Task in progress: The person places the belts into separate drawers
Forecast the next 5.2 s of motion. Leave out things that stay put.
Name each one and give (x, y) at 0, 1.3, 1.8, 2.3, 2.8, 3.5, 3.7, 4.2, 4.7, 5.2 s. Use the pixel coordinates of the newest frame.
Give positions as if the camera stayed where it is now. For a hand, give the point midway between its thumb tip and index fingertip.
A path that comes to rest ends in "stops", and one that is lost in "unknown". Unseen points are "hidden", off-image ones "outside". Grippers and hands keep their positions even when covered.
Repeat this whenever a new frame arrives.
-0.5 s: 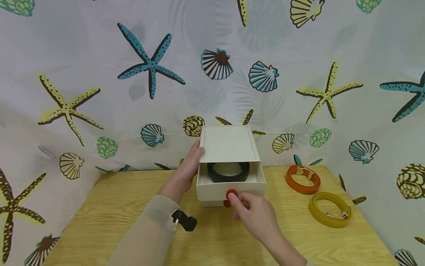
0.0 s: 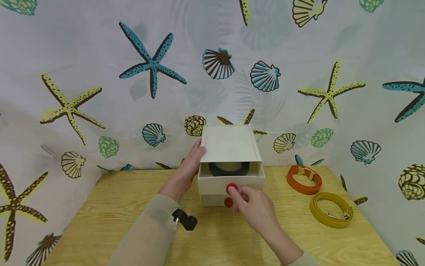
white drawer with red knob: (232, 180) (230, 173) (230, 170) stops
right hand: (219, 190) (218, 179) (217, 177) (218, 175) (218, 175) (218, 174) (218, 174) (219, 175) (222, 178) (223, 178)

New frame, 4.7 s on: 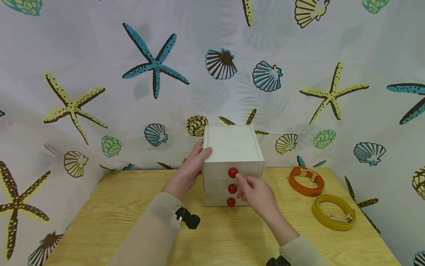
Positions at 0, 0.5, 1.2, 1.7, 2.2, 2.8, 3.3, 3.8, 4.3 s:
right hand: (223, 178) (225, 178) (225, 184) (221, 185) (218, 184) stops

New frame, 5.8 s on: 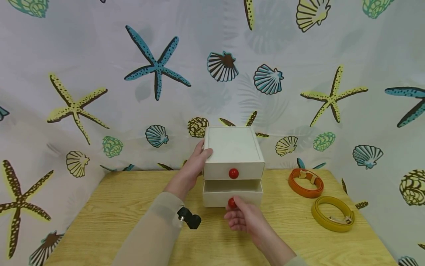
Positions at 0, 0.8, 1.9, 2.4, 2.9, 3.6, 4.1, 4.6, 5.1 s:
white drawer with red knob: (232, 194) (233, 197) (235, 203) (235, 205) stops
right hand: (217, 195) (217, 202) (219, 212) (220, 215) (221, 218) (221, 219) (224, 223) (230, 223) (240, 225)

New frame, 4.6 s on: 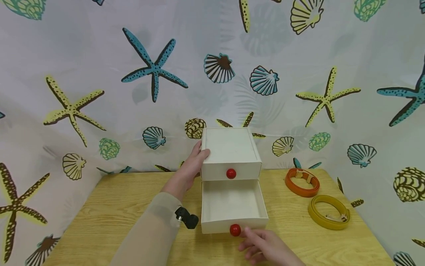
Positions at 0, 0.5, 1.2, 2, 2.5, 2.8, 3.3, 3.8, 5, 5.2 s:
right hand: (228, 224) (238, 225) (257, 214) (275, 203) (286, 202) (290, 201) (296, 202) (298, 203) (300, 210) (301, 211)

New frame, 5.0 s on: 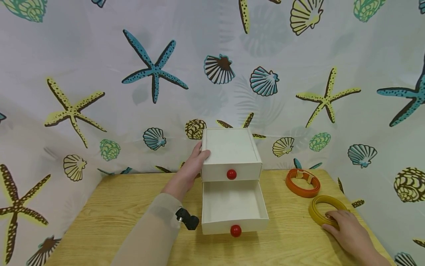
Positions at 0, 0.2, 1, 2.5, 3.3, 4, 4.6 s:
coiled yellow belt: (329, 211) (329, 211) (327, 211) (301, 201) (293, 198) (279, 198) (269, 198)
right hand: (301, 211) (301, 212) (300, 212) (279, 207) (271, 206) (260, 205) (250, 205)

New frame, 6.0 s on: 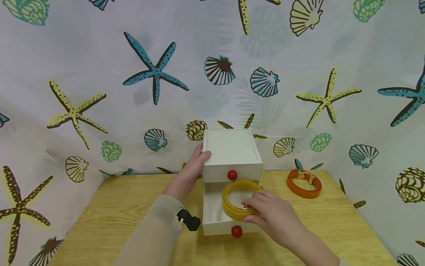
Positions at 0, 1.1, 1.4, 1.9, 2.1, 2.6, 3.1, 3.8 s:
coiled yellow belt: (244, 200) (236, 199) (236, 199) (233, 199) stops
right hand: (228, 204) (221, 200) (221, 199) (219, 199) (218, 199) (218, 200) (217, 202) (218, 197)

